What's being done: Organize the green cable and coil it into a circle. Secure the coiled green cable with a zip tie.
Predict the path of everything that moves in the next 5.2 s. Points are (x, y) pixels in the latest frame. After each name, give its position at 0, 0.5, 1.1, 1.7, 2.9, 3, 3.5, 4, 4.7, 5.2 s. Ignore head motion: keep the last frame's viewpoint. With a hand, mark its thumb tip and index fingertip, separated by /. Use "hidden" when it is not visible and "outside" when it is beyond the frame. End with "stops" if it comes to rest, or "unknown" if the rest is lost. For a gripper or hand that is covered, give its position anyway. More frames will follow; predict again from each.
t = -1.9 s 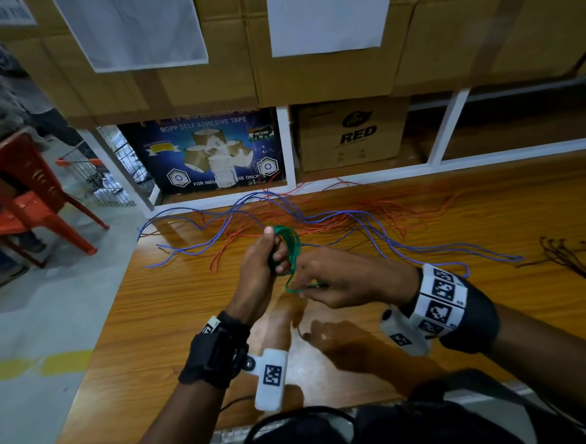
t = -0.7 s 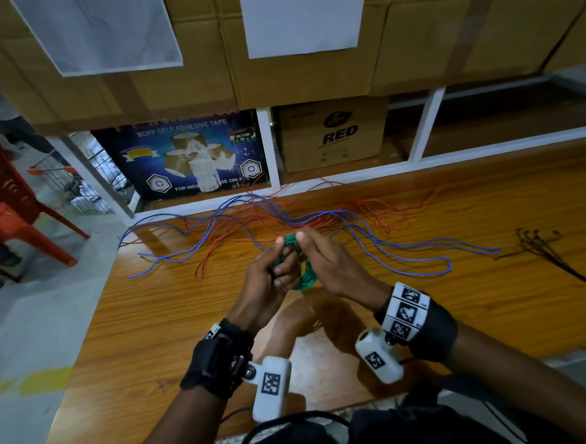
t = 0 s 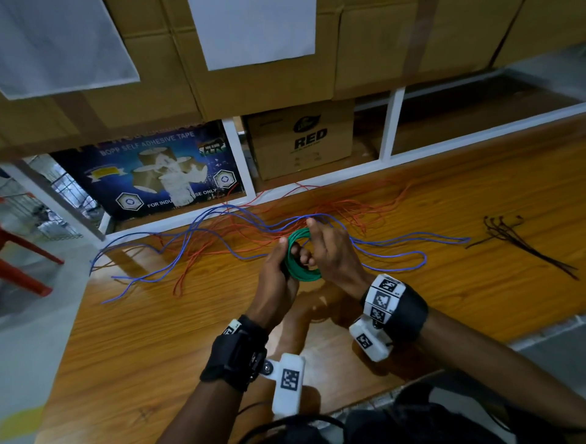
green cable: (300, 256) (347, 257) (414, 257) (424, 245) (353, 245) (344, 248) (318, 263) (293, 266) (292, 286) (295, 292)
black zip tie: hidden hidden hidden hidden (400, 252) (387, 259) (316, 251) (281, 249) (283, 257) (298, 249)
left hand: (284, 238)/(296, 254) (339, 226)/(343, 252) (400, 232)/(406, 248) (408, 221)/(413, 235) (337, 222)/(339, 235) (328, 225)/(330, 239) (307, 241)/(306, 261) (274, 244)/(280, 263) (283, 250)/(284, 271) (280, 256)/(287, 274)
right hand: (310, 219)/(311, 245) (356, 221)/(353, 238) (421, 223)/(417, 255) (510, 208)/(523, 221) (367, 232)/(364, 230) (359, 246)/(356, 243) (318, 253)/(331, 245) (299, 259)/(306, 254) (295, 270)/(292, 268) (291, 262)/(285, 261)

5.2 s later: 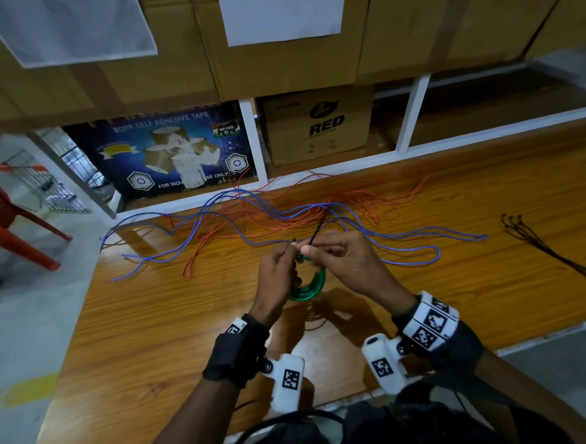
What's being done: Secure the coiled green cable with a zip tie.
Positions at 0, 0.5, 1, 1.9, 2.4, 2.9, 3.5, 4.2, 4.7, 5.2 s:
black zip tie: (313, 236) (302, 228) (301, 238) (303, 244) (313, 243) (315, 245) (315, 246) (310, 247) (318, 260) (307, 237)
right hand: (306, 249)/(301, 248) (314, 229)/(301, 219) (311, 223)/(306, 222) (307, 234)/(302, 230) (304, 234)/(306, 226) (302, 237)/(300, 231) (301, 236)/(299, 230) (303, 243)/(294, 238) (301, 241)/(294, 228) (315, 218)/(313, 206)

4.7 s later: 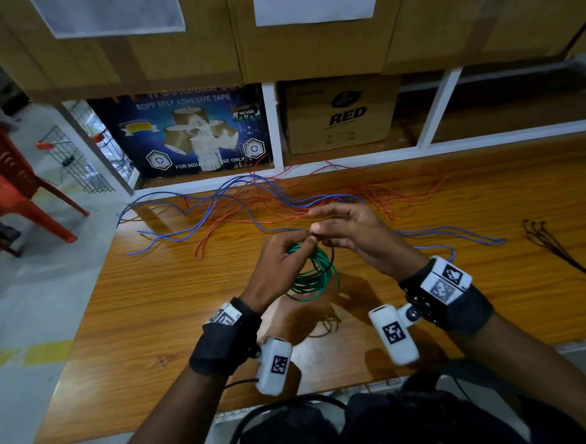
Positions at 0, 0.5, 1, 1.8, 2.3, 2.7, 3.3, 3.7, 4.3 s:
green cable: (313, 272) (313, 270) (315, 266) (294, 247) (302, 251) (305, 245) (318, 255) (319, 255) (313, 265)
black zip tie: (331, 249) (321, 225) (318, 229) (326, 207) (332, 201) (317, 193) (321, 189) (336, 191) (313, 216)
left hand: (314, 234)/(316, 250) (316, 236)/(310, 258) (312, 233)/(312, 254) (280, 218)/(270, 235) (289, 223)/(276, 240) (281, 220)/(292, 240) (306, 220)/(310, 241) (318, 222)/(312, 245) (302, 230)/(301, 250)
right hand: (315, 229)/(308, 216) (330, 207)/(329, 196) (316, 217)/(308, 230) (315, 217)/(311, 217) (325, 202)/(324, 213) (310, 227)/(308, 222) (314, 226)/(312, 224) (324, 215)/(324, 212) (310, 237)/(306, 231)

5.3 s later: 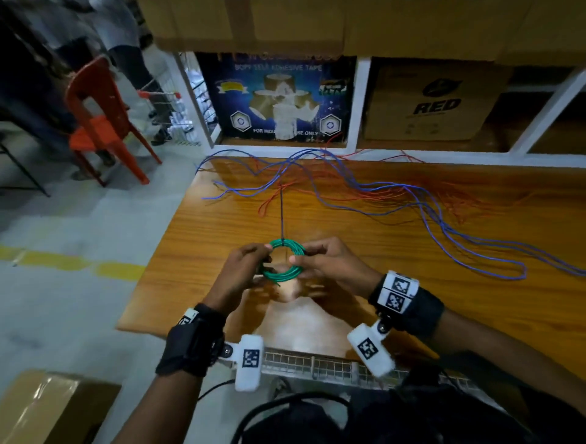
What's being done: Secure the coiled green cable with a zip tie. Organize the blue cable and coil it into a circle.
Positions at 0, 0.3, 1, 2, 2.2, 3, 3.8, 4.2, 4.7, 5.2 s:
green cable: (282, 260) (231, 283) (204, 308) (225, 288) stops
black zip tie: (282, 215) (233, 237) (211, 259) (205, 254) stops
blue cable: (366, 187) (366, 187) (366, 187) (366, 187) (368, 188) (416, 182) (410, 191) (410, 191) (406, 196) (411, 198)
blue cable: (339, 208) (339, 208) (339, 208) (339, 208) (339, 208) (412, 213) (393, 217) (416, 214) (425, 205) (462, 208)
left hand: (269, 248)/(275, 251) (218, 278)/(219, 272) (183, 297)/(184, 295) (350, 196)/(350, 198) (392, 218)/(392, 195) (400, 228)/(382, 240) (382, 223)/(382, 218) (445, 273)/(449, 256) (468, 297)/(449, 301) (478, 301)/(434, 302)
right hand: (291, 261)/(288, 256) (240, 283)/(241, 276) (210, 303)/(219, 289) (399, 184)/(395, 182) (413, 198)/(426, 190) (497, 175)/(491, 171) (513, 305)/(490, 283) (516, 282)/(514, 280) (527, 287)/(542, 278) (571, 271)/outside

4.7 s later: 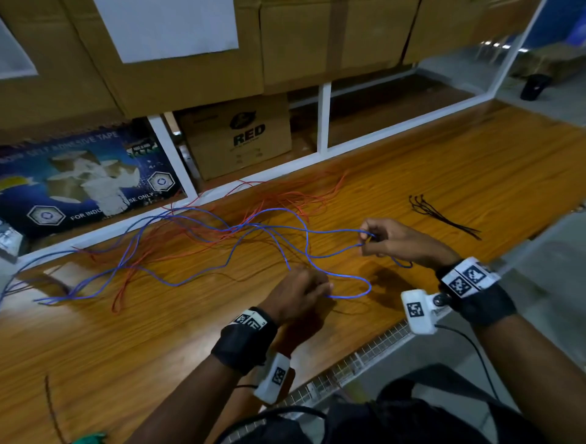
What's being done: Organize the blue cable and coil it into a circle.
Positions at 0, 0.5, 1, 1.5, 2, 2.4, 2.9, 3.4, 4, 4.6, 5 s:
blue cable: (252, 222) (251, 224) (235, 228) (232, 230) (242, 227) (251, 237) (258, 274) (262, 265) (263, 261) (258, 267) (266, 255)
blue cable: (243, 238) (272, 228) (142, 276) stops
left hand: (332, 283)/(322, 294) (333, 287)/(307, 306) (333, 300)/(320, 308) (330, 254)/(336, 261) (256, 259)/(248, 244) (241, 231)/(243, 233) (253, 244)/(247, 246) (251, 272)/(252, 265) (255, 261)/(248, 273) (230, 291)/(228, 290) (220, 278)/(222, 286)
right hand: (360, 254)/(364, 243) (379, 227)/(385, 220) (361, 225)/(365, 208) (312, 287)/(285, 251) (305, 269)/(298, 255) (315, 262)/(305, 283) (330, 250)/(340, 283) (328, 258)/(338, 271) (272, 287)/(271, 253) (272, 239)/(299, 256) (287, 239)/(291, 248)

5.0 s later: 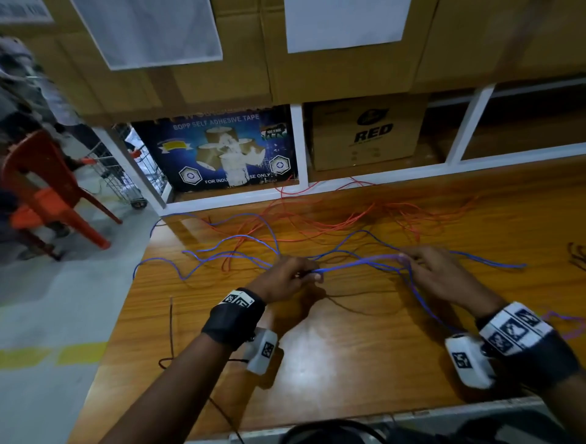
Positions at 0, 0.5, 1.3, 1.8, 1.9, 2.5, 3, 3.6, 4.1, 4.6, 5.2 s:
blue cable: (366, 263) (495, 290) (402, 225) (421, 262) (422, 262) (397, 263) (448, 260) (446, 259) (451, 259) (457, 256) (461, 262)
left hand: (321, 273)/(319, 280) (343, 255)/(336, 274) (307, 226)/(311, 250) (309, 241)/(327, 257) (308, 244)/(326, 258) (269, 215)/(279, 230) (309, 225)/(311, 246) (306, 219)/(306, 243) (274, 196)/(290, 211) (295, 214)/(309, 235) (306, 221)/(317, 257)
right hand: (400, 255)/(399, 264) (345, 243)/(338, 233) (410, 192)/(392, 211) (335, 256)/(325, 240) (331, 259)/(322, 246) (357, 305)/(345, 308) (329, 225)/(319, 208) (333, 205)/(329, 205) (344, 212)/(337, 207) (363, 213)/(354, 214) (337, 213)/(335, 221)

